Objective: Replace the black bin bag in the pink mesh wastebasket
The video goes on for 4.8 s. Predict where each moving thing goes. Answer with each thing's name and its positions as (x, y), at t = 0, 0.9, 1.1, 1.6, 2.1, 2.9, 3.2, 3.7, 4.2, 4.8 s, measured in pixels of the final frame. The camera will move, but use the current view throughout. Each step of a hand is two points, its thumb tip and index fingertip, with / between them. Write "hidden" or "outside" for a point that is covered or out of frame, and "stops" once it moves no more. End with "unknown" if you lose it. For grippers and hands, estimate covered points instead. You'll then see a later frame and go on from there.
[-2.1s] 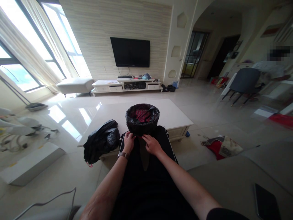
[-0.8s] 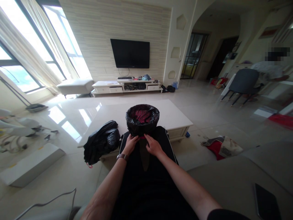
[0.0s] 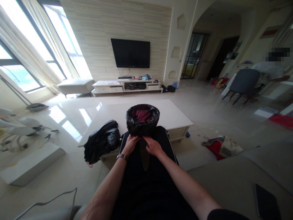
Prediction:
left hand: (138, 136)/(136, 133) (134, 133)/(134, 133) (131, 132)/(132, 132) (132, 132)/(132, 132) (132, 132)/(133, 132) (132, 133)/(133, 132) (132, 133)/(132, 132) (134, 133)/(135, 132) (138, 134)/(139, 129) (138, 134)/(139, 131)
right hand: (147, 145)/(143, 136) (144, 129)/(141, 122) (144, 126)/(144, 122) (144, 133)/(141, 128) (142, 139)/(137, 135) (151, 125)/(148, 120) (140, 136)/(138, 127) (143, 145)/(138, 137) (147, 138)/(152, 128) (148, 139)/(149, 131)

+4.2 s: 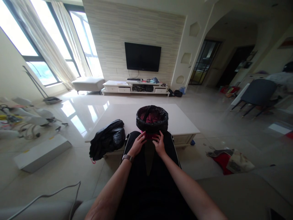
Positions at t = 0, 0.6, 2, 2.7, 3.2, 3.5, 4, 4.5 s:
right hand: (153, 141)/(158, 131) (154, 143)/(155, 134) (154, 141)/(152, 136) (157, 126)/(156, 121) (156, 131)/(158, 125) (155, 135)/(156, 130) (159, 131)/(159, 127) (161, 131)/(164, 130)

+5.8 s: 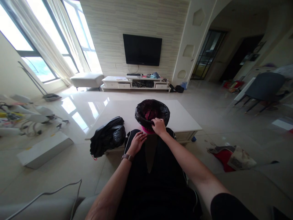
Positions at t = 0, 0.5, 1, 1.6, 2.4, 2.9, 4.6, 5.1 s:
pink mesh wastebasket: (151, 119) (153, 121) (154, 124) (153, 126) (153, 138) (155, 142) (167, 145) (169, 150)
thin black bin bag: (152, 114) (154, 121) (155, 124) (154, 127) (154, 139) (156, 143) (170, 146) (171, 150)
left hand: (142, 134)/(142, 132) (144, 135)/(142, 132) (140, 136)/(140, 136) (133, 133)/(134, 129) (133, 152)/(132, 142) (132, 158)/(131, 147) (147, 166)/(143, 144) (148, 167)/(145, 144)
right hand: (152, 124)/(150, 121) (157, 140)/(153, 140) (159, 145)/(154, 144) (159, 146)/(155, 146) (178, 132)/(175, 134) (182, 135)/(180, 135) unknown

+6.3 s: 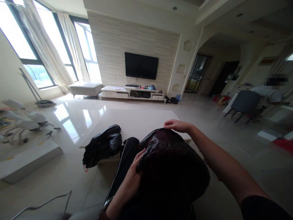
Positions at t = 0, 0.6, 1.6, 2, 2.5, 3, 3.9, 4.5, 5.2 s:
pink mesh wastebasket: (168, 166) (174, 171) (174, 173) (167, 163) (160, 157) (160, 159) (160, 145) (163, 146) (159, 136)
thin black bin bag: (172, 165) (176, 169) (177, 171) (169, 163) (162, 157) (161, 158) (161, 145) (164, 144) (160, 135)
left hand: (145, 169)/(149, 151) (147, 172)/(154, 153) (151, 170)/(153, 150) (144, 156)/(144, 145) (141, 157)/(139, 146) (141, 158)/(138, 147) (143, 163)/(136, 145) (135, 153)/(135, 152) (142, 156)/(139, 154)
right hand: (164, 128)/(166, 130) (154, 136)/(153, 135) (152, 138)/(150, 136) (157, 111)/(158, 112) unknown

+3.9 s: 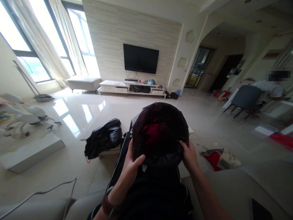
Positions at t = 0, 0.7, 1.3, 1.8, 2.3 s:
pink mesh wastebasket: (159, 136) (162, 137) (158, 128) (150, 135) (140, 136)
thin black bin bag: (160, 136) (163, 135) (159, 127) (150, 135) (139, 135)
left hand: (142, 151)/(135, 136) (134, 143)/(134, 142) (141, 146)/(139, 144) (137, 149)/(132, 141) (124, 152)/(124, 146)
right hand: (179, 140)/(180, 137) (181, 143)/(180, 140) (179, 144)/(180, 141) (173, 140)/(173, 137) (172, 142)/(168, 146)

